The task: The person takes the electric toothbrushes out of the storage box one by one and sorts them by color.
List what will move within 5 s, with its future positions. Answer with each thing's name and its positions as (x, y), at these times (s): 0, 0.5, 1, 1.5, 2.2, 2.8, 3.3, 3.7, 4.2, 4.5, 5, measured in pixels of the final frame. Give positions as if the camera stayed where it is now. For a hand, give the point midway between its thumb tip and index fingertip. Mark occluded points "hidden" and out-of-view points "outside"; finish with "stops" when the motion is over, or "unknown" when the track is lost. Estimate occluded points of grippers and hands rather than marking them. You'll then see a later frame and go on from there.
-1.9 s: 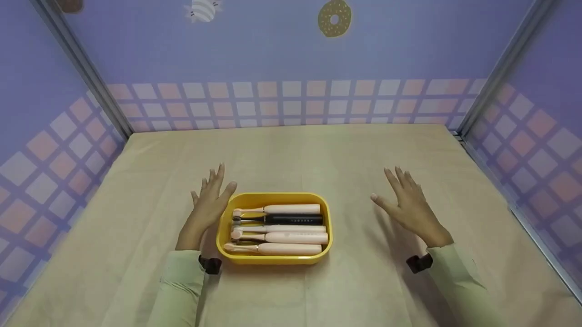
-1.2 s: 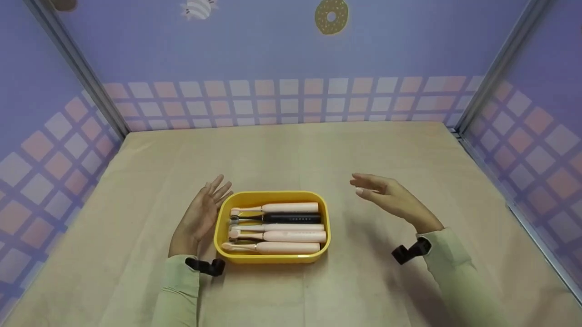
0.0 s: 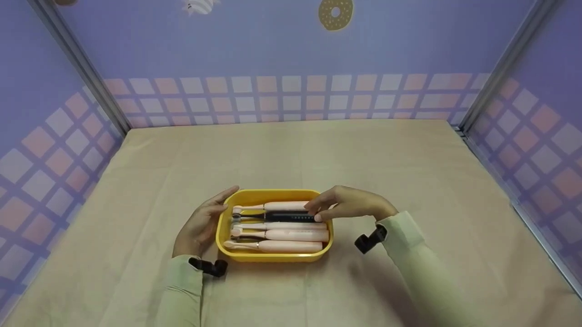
right hand: (308, 211) (297, 221) (292, 226) (292, 229) (292, 232) stops

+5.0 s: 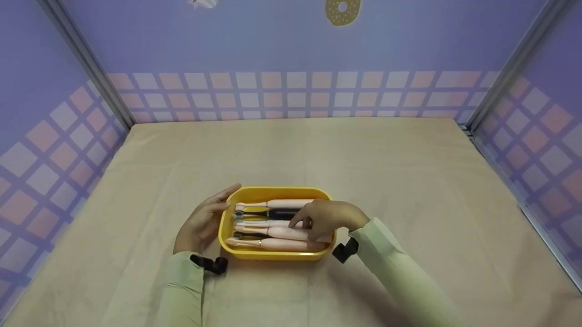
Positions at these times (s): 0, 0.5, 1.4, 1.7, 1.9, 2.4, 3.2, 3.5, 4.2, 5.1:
pink electric toothbrush: (285, 233) (284, 232) (282, 209) (282, 195) (285, 184) (299, 159) (315, 151) (317, 154) (322, 157) (325, 156)
right hand: (298, 231) (298, 230) (298, 211) (297, 201) (298, 191) (306, 170) (316, 163) (317, 166) stops

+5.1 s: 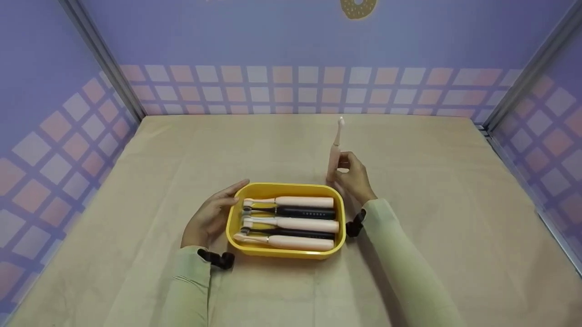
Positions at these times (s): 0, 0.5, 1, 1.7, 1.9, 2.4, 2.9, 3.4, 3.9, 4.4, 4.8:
right hand: (330, 162) (329, 163) (330, 164) (339, 158) (342, 158) (345, 154) (333, 160) (315, 179) (306, 204) (300, 220) (303, 225)

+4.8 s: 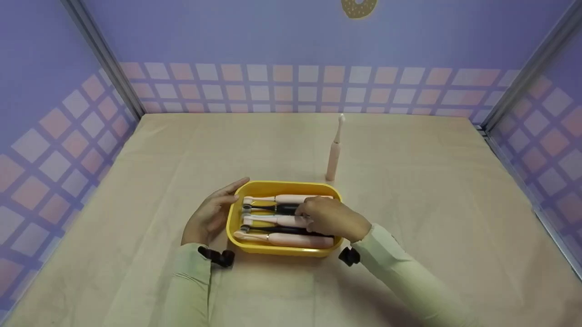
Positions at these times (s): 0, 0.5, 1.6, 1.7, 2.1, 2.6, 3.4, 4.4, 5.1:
pink electric toothbrush: (292, 221) (292, 220) (293, 221) (293, 222) (292, 222) (293, 220) (294, 211) (301, 199) (312, 180)
right hand: (302, 223) (301, 218) (302, 218) (300, 217) (308, 218) (306, 218) (305, 213) (310, 203) (316, 188)

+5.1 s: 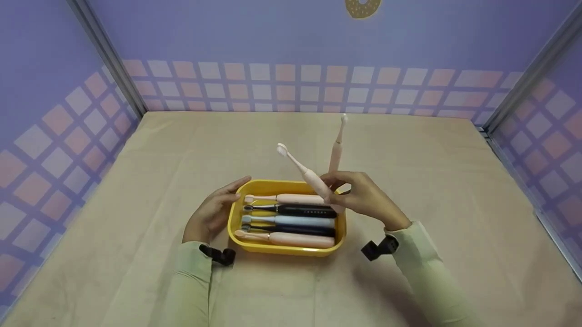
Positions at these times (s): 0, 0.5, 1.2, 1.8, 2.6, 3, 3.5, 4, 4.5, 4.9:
pink electric toothbrush: (314, 180) (329, 163) (349, 148) (356, 151) (352, 152) stops
right hand: (318, 188) (329, 172) (344, 158) (350, 159) (347, 158) (346, 157) (345, 158) (344, 159) (346, 159) (350, 162)

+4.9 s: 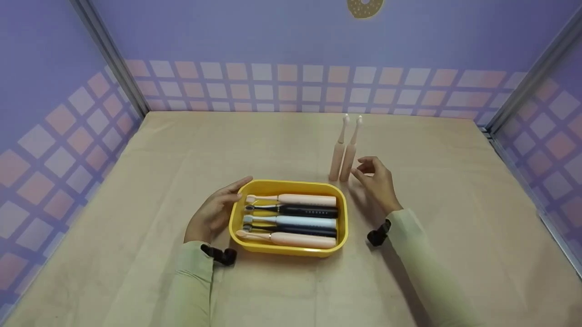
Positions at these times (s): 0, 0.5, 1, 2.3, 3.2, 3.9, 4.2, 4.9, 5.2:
right hand: (352, 162) (349, 163) (340, 164) (303, 210) (300, 233) (301, 235) stops

